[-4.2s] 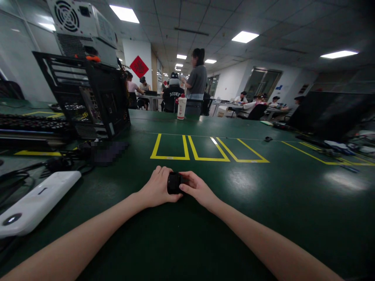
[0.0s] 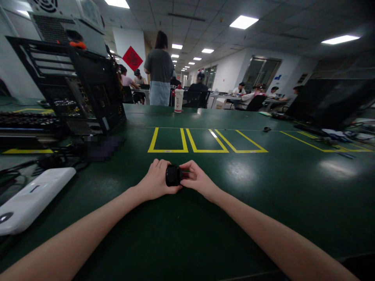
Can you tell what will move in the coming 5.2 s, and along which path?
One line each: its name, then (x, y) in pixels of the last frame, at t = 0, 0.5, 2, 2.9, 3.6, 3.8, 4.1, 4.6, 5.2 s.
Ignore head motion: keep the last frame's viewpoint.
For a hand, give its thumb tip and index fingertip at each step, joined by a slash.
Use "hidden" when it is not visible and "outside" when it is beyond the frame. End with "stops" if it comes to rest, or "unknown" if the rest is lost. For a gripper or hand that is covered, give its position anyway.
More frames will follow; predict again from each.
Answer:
right hand: (181, 183)/(181, 169) (180, 181)/(178, 168) (181, 178)/(178, 166) (178, 179)/(178, 166) (178, 174)/(176, 169) (177, 180)/(175, 170) (179, 175)/(176, 170) (178, 178)/(176, 171) (179, 181)/(176, 168)

